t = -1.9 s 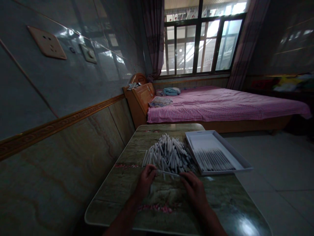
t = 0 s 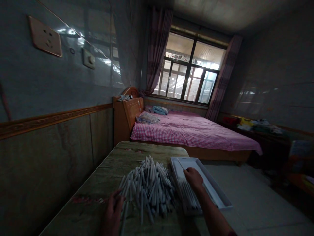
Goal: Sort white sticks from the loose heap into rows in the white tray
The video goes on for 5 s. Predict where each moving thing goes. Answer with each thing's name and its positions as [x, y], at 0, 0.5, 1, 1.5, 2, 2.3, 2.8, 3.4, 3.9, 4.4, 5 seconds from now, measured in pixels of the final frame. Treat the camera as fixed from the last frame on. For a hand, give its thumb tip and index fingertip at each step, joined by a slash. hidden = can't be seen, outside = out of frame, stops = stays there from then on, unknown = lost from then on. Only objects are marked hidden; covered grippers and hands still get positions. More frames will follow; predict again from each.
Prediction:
white pen-like stick: hidden hidden hidden hidden [143, 219] [133, 211] [132, 204] [123, 199] [123, 199] [125, 201] [138, 225]
left hand: [122, 195]/[121, 193] [124, 197]/[123, 193] [124, 199]/[125, 193] [125, 201]/[126, 197] [140, 216]/[143, 214] [139, 209]/[137, 212] [134, 203]/[135, 203] [126, 197]/[126, 200] [127, 196]/[126, 199] [129, 198]/[128, 200] [146, 231]/[143, 231]
right hand: [186, 170]/[185, 174] [179, 171]/[178, 174] [175, 179]/[172, 176] [162, 210]/[159, 197] outside/[147, 224] [160, 220]/[158, 211] [171, 208]/[171, 215] [156, 234]/outside outside outside outside

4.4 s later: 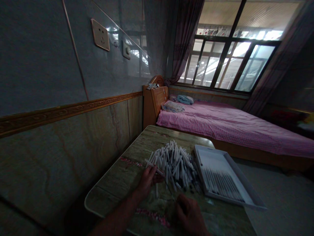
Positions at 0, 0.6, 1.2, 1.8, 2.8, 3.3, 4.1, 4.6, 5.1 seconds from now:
white pen-like stick: [155, 168] [165, 187] [157, 172] [158, 173] [158, 173] [158, 173] [159, 175] [159, 177] [159, 177]
left hand: [158, 167]/[157, 168] [171, 193]/[168, 192] [160, 173]/[158, 171] [162, 175]/[161, 173] [163, 176]/[162, 174] [164, 176]/[162, 174] [165, 178]/[163, 176] [167, 182]/[164, 180] [167, 181]/[164, 180]
right hand: [176, 204]/[179, 212] [175, 203]/[178, 210] [194, 193]/[190, 190] [186, 188]/[183, 186] [171, 182]/[172, 181] [173, 182]/[172, 181] [173, 184]/[171, 181] [173, 186]/[169, 189] [173, 188]/[169, 193]

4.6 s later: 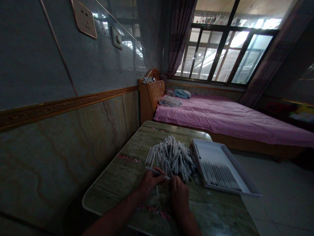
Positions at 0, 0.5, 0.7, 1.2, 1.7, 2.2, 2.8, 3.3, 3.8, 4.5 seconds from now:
white pen-like stick: [158, 173] [158, 173] [156, 171] [158, 173] [161, 171] [196, 174] [197, 173] [193, 173] [196, 173] [184, 176]
left hand: [167, 177]/[164, 175] [166, 177]/[163, 176] [164, 173]/[161, 173] [166, 176]/[163, 176] [164, 175]/[161, 172] [158, 185]/[156, 179] [184, 185]/[188, 184] [157, 184]/[159, 179] [174, 179]/[179, 177] [165, 173]/[167, 169]
right hand: [172, 181]/[169, 183] [173, 182]/[169, 187] [173, 180]/[169, 184] [171, 181]/[168, 186] [173, 177]/[171, 186] [202, 184]/[197, 185] [205, 183]/[201, 188] [201, 183]/[196, 183] [203, 182]/[198, 183] [196, 187]/[193, 183]

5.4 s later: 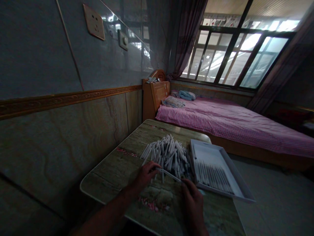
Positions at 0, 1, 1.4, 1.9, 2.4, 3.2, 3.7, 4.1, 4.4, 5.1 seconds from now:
white pen-like stick: [170, 174] [169, 176] [169, 177] [166, 178] [182, 168] hidden hidden hidden hidden hidden
left hand: [159, 171]/[160, 169] [158, 172]/[159, 171] [159, 174]/[159, 174] [159, 172]/[158, 171] [153, 160]/[155, 157] [154, 158]/[156, 159] [156, 159]/[157, 162] [157, 162]/[159, 164] [157, 163]/[159, 164] [160, 164]/[160, 166]
right hand: [183, 184]/[181, 181] [183, 186]/[180, 182] [182, 186]/[179, 182] [177, 186]/[173, 187] [187, 174]/[184, 179] [198, 153]/[197, 157] [193, 157]/[191, 154] [177, 171]/[177, 166] [182, 173]/[181, 167] [184, 179]/[184, 170]

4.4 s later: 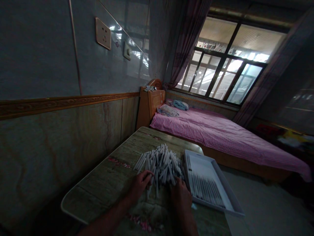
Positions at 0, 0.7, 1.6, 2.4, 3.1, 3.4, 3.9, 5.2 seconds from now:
white pen-like stick: hidden [152, 177] [150, 174] [148, 171] [151, 175] [153, 177] [151, 174] [154, 176]
left hand: [152, 175]/[153, 177] [156, 177]/[155, 179] [153, 172]/[152, 175] [150, 169]/[149, 172] [156, 176]/[154, 177] [155, 175]/[154, 176] [151, 170]/[149, 171] [156, 175]/[154, 175]
right hand: [177, 186]/[175, 180] [179, 193]/[178, 183] [181, 195]/[178, 190] [175, 199]/[169, 190] [174, 198]/[169, 188] [167, 198]/[164, 184] [163, 191]/[160, 189] [169, 185]/[167, 183]

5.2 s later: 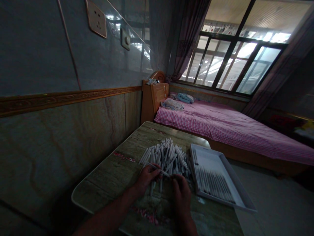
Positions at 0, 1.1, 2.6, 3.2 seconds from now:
right hand: [175, 180]/[173, 177] [170, 179]/[169, 179] [169, 181]/[166, 186] [169, 182]/[167, 181]

